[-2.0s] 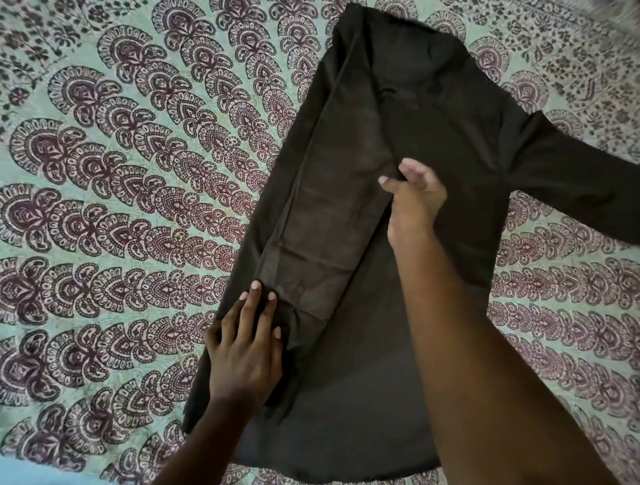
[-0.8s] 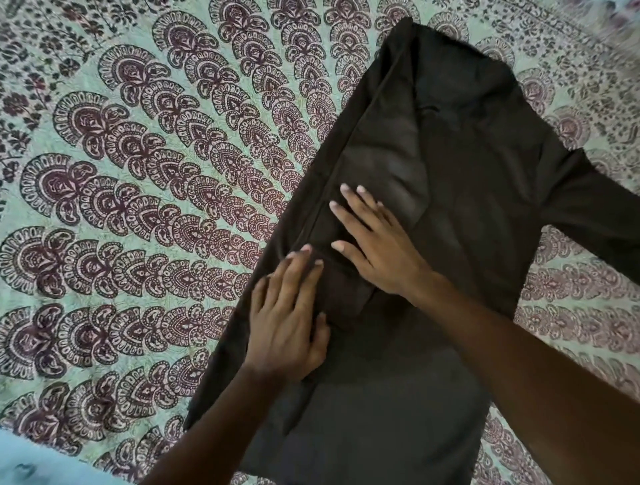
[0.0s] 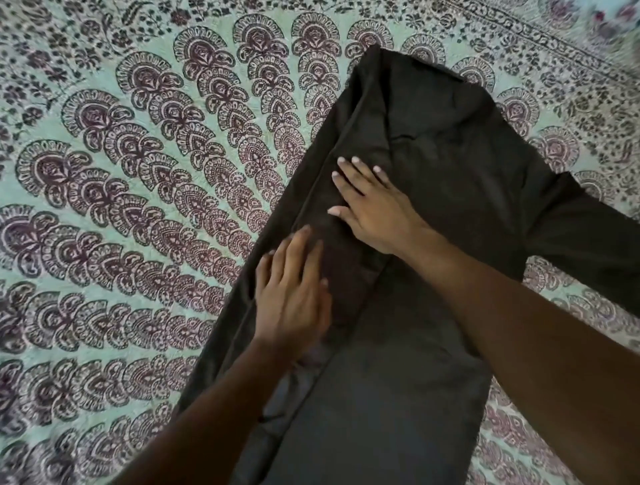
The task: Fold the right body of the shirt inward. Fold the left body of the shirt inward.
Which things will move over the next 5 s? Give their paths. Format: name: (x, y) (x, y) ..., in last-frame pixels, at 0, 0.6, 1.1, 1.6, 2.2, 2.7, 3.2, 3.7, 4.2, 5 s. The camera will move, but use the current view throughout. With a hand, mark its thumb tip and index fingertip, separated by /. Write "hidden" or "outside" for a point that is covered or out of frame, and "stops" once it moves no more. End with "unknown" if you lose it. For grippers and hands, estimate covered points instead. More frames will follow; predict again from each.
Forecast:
dark brown long-sleeved shirt: (380, 280) (380, 280) (380, 280) (380, 280) (380, 280) (380, 280) (380, 280) (380, 280) (387, 256) (354, 288)
left hand: (323, 282)/(315, 245) (329, 257)/(328, 215) (330, 258)/(328, 215) (333, 256)/(330, 214) (251, 420)/(291, 319) (270, 434)/(295, 320) (467, 373)/(468, 342) (606, 329)/(621, 280) outside (346, 115)/(354, 102)
right hand: (332, 207)/(339, 173) (336, 124)/(359, 80) (341, 188)/(348, 148) (359, 232)/(360, 194) (293, 379)/(313, 323) (269, 421)/(295, 361) (516, 399)/(516, 380) outside outside (549, 239)/(545, 229)

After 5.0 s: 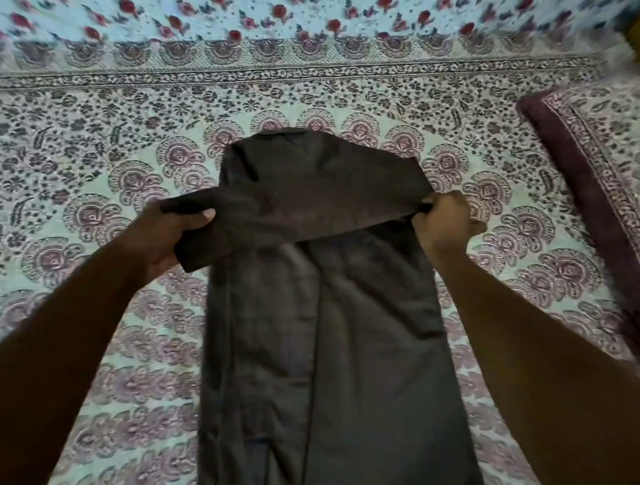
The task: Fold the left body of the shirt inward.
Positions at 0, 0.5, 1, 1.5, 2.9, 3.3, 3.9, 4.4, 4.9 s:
dark brown long-sleeved shirt: (325, 325) (336, 316) (329, 314) (310, 333) (304, 334) (312, 331) (307, 329) (304, 346) (305, 357)
left hand: (214, 220)/(219, 204) (121, 210)/(108, 203) (299, 242)/(305, 210) (367, 202)/(362, 177) (382, 250)/(375, 231) (456, 431)/(436, 416) outside/(394, 484) outside outside/(403, 453)
right hand: (424, 221)/(421, 212) (324, 210)/(335, 211) (330, 239)/(349, 221) (401, 279)/(405, 270) (401, 285)/(400, 271) (442, 363)/(433, 355) (414, 410)/(410, 391) (405, 405)/(387, 403) (394, 415)/(381, 398)

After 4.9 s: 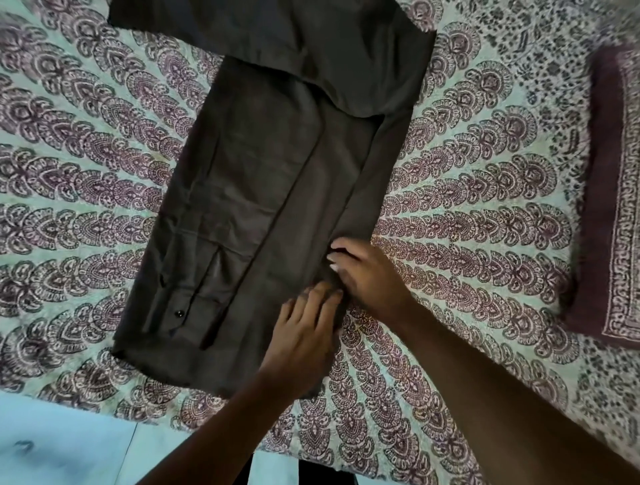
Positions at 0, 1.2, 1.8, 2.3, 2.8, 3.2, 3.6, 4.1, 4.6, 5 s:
dark brown long-sleeved shirt: (278, 190) (287, 195) (290, 178) (293, 175) (290, 181) stops
left hand: (335, 328)/(332, 296) (351, 277)/(345, 261) (378, 197)/(370, 176) (376, 198)/(370, 178) (376, 196)/(369, 178) (375, 198)/(370, 178) (375, 199)/(370, 179) (376, 200)/(371, 179) (378, 198)/(372, 177) (328, 310)/(329, 266)
right hand: (337, 268)/(332, 255) (374, 154)/(370, 136) (367, 100)/(362, 90) (407, 50)/(412, 29) (402, 35)/(403, 29) (406, 101)/(405, 97) (392, 80)/(405, 46) (385, 110)/(387, 76) (386, 166)/(385, 139) (354, 244)/(364, 208)

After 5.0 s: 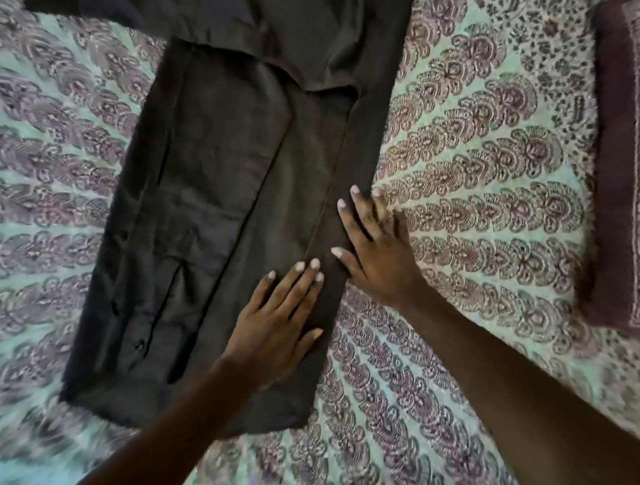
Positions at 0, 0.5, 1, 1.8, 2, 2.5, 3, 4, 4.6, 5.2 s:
dark brown long-sleeved shirt: (250, 180) (250, 180) (250, 180) (250, 180) (269, 163) (259, 166) (231, 192) (252, 196) (243, 183) (258, 145)
left hand: (314, 325)/(312, 274) (284, 329)/(298, 285) (263, 378)/(279, 330) (114, 12)/outside outside outside (219, 245)/(228, 244) (216, 325)/(206, 295) (257, 190)/(255, 169) (291, 87)/(301, 100)
right hand: (338, 246)/(347, 204) (313, 345)/(331, 298) (305, 382)/(324, 345) (249, 67)/(267, 69) (237, 44)/(261, 51) (237, 47)/(258, 56) (280, 124)/(262, 182) (247, 349)/(260, 329) (313, 201)/(335, 200) (372, 54)/(377, 68)

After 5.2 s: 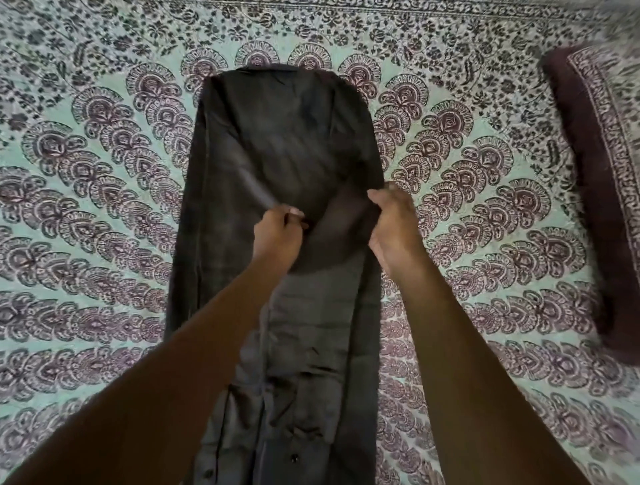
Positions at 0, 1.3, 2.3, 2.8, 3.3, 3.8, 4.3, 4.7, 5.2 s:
dark brown long-sleeved shirt: (278, 280) (279, 276) (272, 300) (272, 300) (276, 288) (275, 270) (275, 265) (275, 265) (274, 258)
left hand: (293, 211)/(302, 216) (295, 223)/(274, 212) (284, 397)/(280, 331) (294, 379)/(282, 336) (312, 274)/(295, 239) (310, 274)/(293, 237) (309, 276)/(295, 238) (310, 276)/(294, 238) (313, 199)/(307, 180)
right hand: (359, 190)/(364, 187) (345, 238)/(373, 241) (323, 430)/(372, 355) (332, 384)/(364, 341) (328, 236)/(326, 216) (346, 140)/(379, 93) (337, 120)/(350, 112) (353, 116)/(365, 100) (354, 115)/(366, 111)

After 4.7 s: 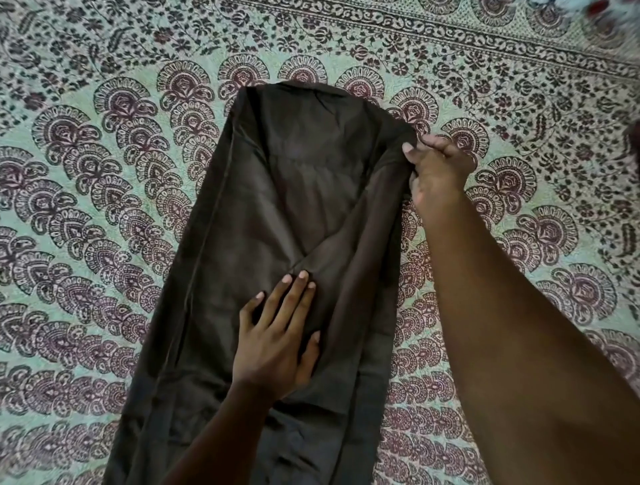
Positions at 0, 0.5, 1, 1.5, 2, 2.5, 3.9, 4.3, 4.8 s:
dark brown long-sleeved shirt: (276, 315) (276, 306) (276, 299) (279, 290) (279, 288) (275, 289) (282, 302) stops
left hand: (314, 332)/(305, 284) (335, 248)/(332, 223) (364, 193)/(351, 200) (368, 174)/(356, 186) (353, 182)/(349, 180) (386, 138)/(375, 130) (328, 224)/(325, 204) (331, 308)/(324, 256) (314, 386)/(306, 321)
right hand: (398, 157)/(417, 142) (399, 157)/(416, 155) (389, 153)/(398, 155) (394, 153)/(400, 145) (400, 143)/(397, 147) (404, 189)/(402, 194) (383, 186)/(399, 178) (349, 225)/(371, 194) (342, 336)/(354, 300)

